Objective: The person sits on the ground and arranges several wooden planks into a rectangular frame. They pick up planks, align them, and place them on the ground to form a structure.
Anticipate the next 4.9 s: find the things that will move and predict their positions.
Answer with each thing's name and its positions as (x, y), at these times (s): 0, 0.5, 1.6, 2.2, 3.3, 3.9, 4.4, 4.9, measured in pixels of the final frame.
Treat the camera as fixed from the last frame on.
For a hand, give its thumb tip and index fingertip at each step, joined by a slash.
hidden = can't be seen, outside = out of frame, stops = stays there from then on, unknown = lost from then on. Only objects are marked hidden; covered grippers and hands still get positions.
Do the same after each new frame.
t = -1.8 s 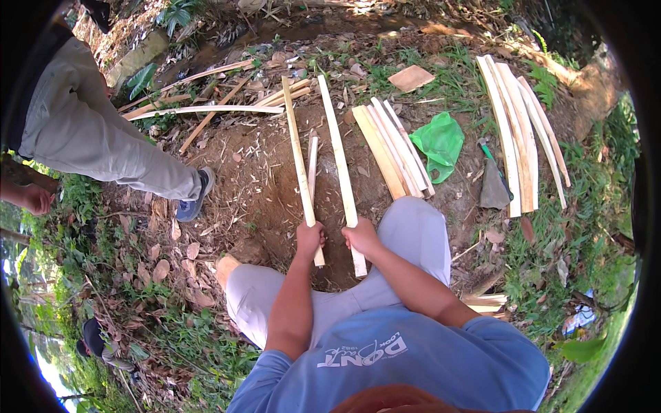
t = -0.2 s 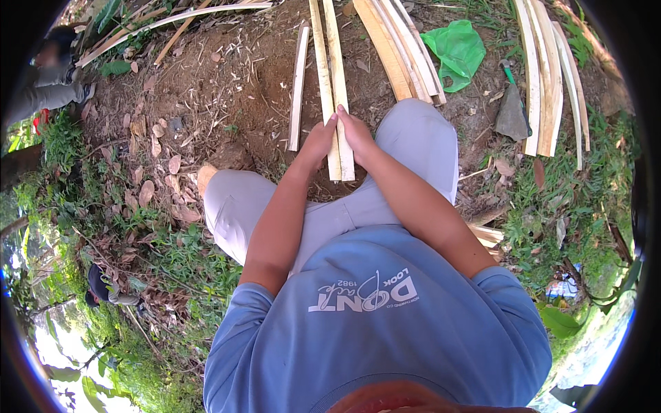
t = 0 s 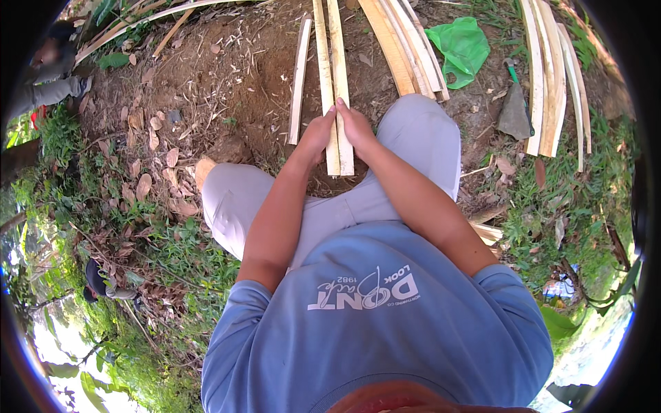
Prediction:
long narrow tan wooden slat: (324, 74) (320, 57) (322, 57) (325, 54) (328, 54) (323, 50) (321, 54) (319, 55)
long narrow pale wooden slat: (339, 74) (335, 56) (336, 57) (337, 53) (339, 53) (335, 50) (333, 53) (332, 56)
left hand: (334, 108)/(346, 120) (328, 110)/(339, 122) (339, 114)/(346, 124) (345, 114)/(347, 123) (344, 115)/(346, 124) (339, 120)/(344, 126) (334, 116)/(342, 122) (334, 116)/(340, 122)

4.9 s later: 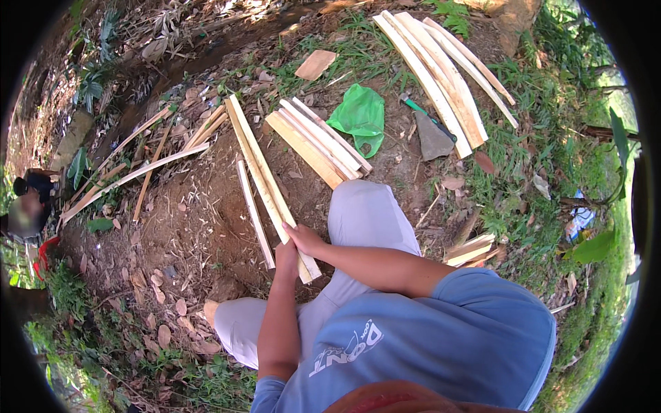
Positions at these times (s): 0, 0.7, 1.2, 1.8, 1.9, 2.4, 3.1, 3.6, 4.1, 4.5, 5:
long narrow tan wooden slat: (260, 188) (261, 187) (261, 186) (263, 188) (262, 189) (261, 190) (264, 188) (262, 186) (250, 157) stops
long narrow pale wooden slat: (270, 184) (272, 182) (272, 182) (272, 183) (272, 184) (271, 183) (274, 182) (271, 180) (260, 154) stops
left hand: (293, 231)/(302, 234) (292, 232)/(301, 237) (294, 231)/(303, 236) (294, 231)/(304, 236) (294, 231)/(305, 235) (293, 231)/(303, 235) (263, 242)/(279, 236) (270, 233)/(290, 231) (282, 227)/(280, 227) (275, 231)/(276, 233) (257, 227)/(261, 224)
right hand: (284, 223)/(293, 239) (281, 227)/(296, 239) (284, 225)/(298, 241) (290, 221)/(297, 236) (291, 220)/(298, 236) (291, 220)/(298, 236) (280, 242)/(284, 236) (282, 236)/(283, 232) (261, 195)/(270, 191) (338, 140)/(347, 147) (464, 149)/(481, 132)

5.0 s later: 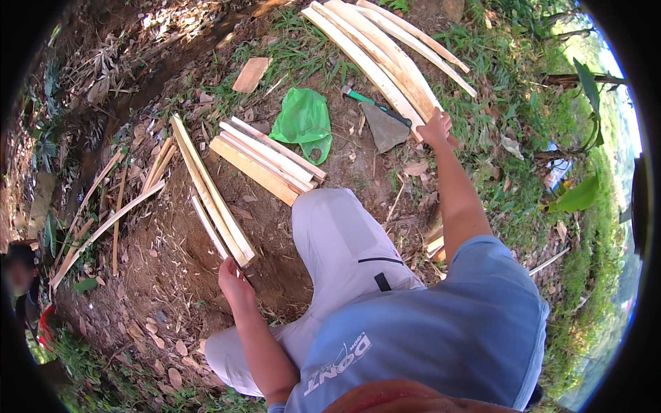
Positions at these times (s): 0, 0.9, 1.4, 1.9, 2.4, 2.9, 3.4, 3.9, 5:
long wide pale wooden plank: (369, 67) (369, 67) (378, 66) (342, 79) (304, 109) (298, 115) (183, 211) (186, 269) (190, 271)
long wide tan wooden plank: (378, 60) (378, 60) (378, 60) (378, 60) (378, 60) (374, 55) (344, 73) (226, 193) (189, 267)
left hand: (225, 261)/(229, 255) (223, 257)/(226, 254) (220, 258)/(223, 255) (279, 193)/(280, 184) (325, 156)/(325, 160) (320, 170)/(314, 175) (222, 277)/(224, 272) (210, 290)/(221, 288) (220, 292)/(228, 275)
right hand: (421, 129)/(437, 108) (413, 142)/(432, 133) (423, 131)/(440, 127) (356, 149)/(378, 133) (403, 125)/(413, 117) (418, 121)/(428, 107) (381, 134)/(384, 139) (278, 235)/(284, 239) (229, 296)/(230, 288)

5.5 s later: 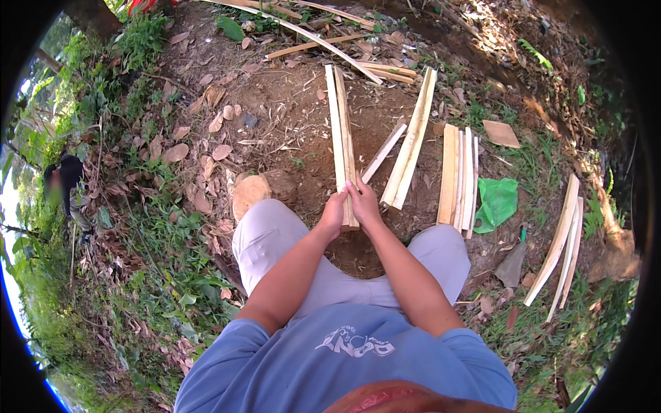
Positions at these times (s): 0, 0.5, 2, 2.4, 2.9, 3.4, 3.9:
long narrow tan wooden slat: (410, 137) (410, 137) (410, 137) (410, 137) (416, 136) (484, 154) (519, 216)
long narrow pale wooden slat: (419, 140) (419, 140) (419, 140) (419, 140) (425, 141) (491, 158) (524, 221)
long wide tan wooden plank: (347, 142) (347, 145) (355, 146) (357, 147) (361, 148) stops
right hand: (347, 182)/(356, 172) (346, 185)/(355, 170) (445, 193)/(464, 192) (381, 170)/(404, 179) (394, 177)/(399, 182) (466, 211)/(471, 206) (476, 270)/(488, 273)

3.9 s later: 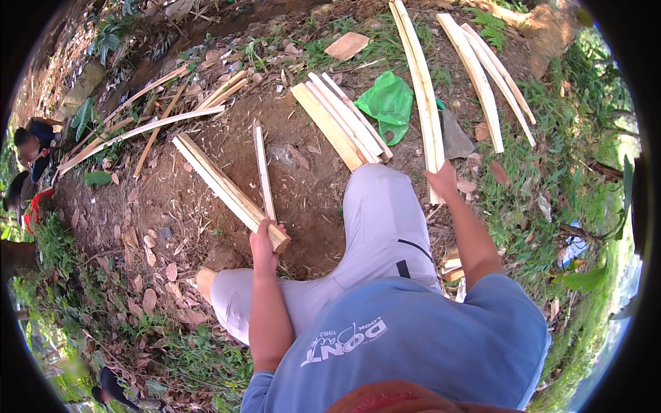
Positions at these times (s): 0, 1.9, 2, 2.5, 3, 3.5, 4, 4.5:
long narrow tan wooden slat: (420, 95) (408, 113) stops
long narrow pale wooden slat: (430, 94) (416, 111) stops
short thin pale wooden stick: (263, 173) (270, 178) (269, 174) (353, 113) (361, 126) stops
short flat tan wooden plank: (325, 128) (325, 128) (325, 128) (325, 128) (325, 128) (325, 125) (314, 133) (254, 171)
short flat tan wooden plank: (332, 124) (332, 124) (332, 124) (332, 124) (332, 124) (331, 119) (328, 125) (265, 165)
left hand: (268, 218)/(274, 221) (255, 226)/(261, 228) (256, 225)/(261, 228) (259, 223)/(262, 226) (263, 222)/(266, 225) (267, 221)/(269, 223) (272, 222)/(272, 224) (268, 221)/(274, 219)
right hand: (427, 171)/(440, 162) (273, 230)/(285, 232) (275, 219)/(281, 225) (382, 135)/(381, 145) (353, 159)/(359, 145) (344, 155)/(349, 137) (319, 146)/(326, 143) (281, 204)/(287, 188)

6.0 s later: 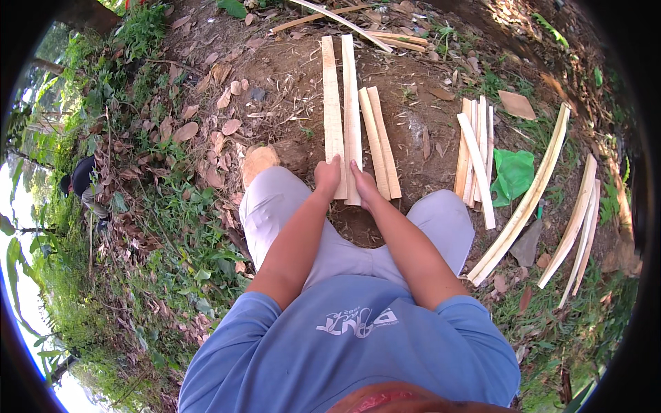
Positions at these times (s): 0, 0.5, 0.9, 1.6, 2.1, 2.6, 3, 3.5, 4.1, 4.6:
long wide pale wooden plank: (333, 114) (332, 116) (360, 115) (362, 111) (362, 111) (354, 105) (359, 118) stops
long wide tan wooden plank: (352, 117) (392, 117) (393, 121) (395, 124) (398, 119) (391, 123) stops
short flat tan wooden plank: (374, 142) (374, 142) (374, 142) (374, 142) (374, 142) (374, 142) (403, 145) (401, 147) (368, 158) (385, 172)
left hand: (337, 156)/(332, 168) (350, 157)/(335, 166) (362, 158)/(347, 165) (363, 159)/(349, 156) (357, 154)/(346, 150) (352, 146)/(333, 140) (336, 145)/(325, 143) (325, 155)/(313, 157) (300, 126)/(308, 141) (329, 151)/(324, 160)
right hand: (352, 166)/(349, 173) (389, 159)/(377, 170) (386, 161)/(373, 174) (387, 169)/(384, 180) (383, 158)/(384, 167) (389, 171)/(398, 182) (402, 158)/(410, 156) (400, 155)/(405, 154) (380, 171)/(383, 155) (398, 182)/(395, 168)

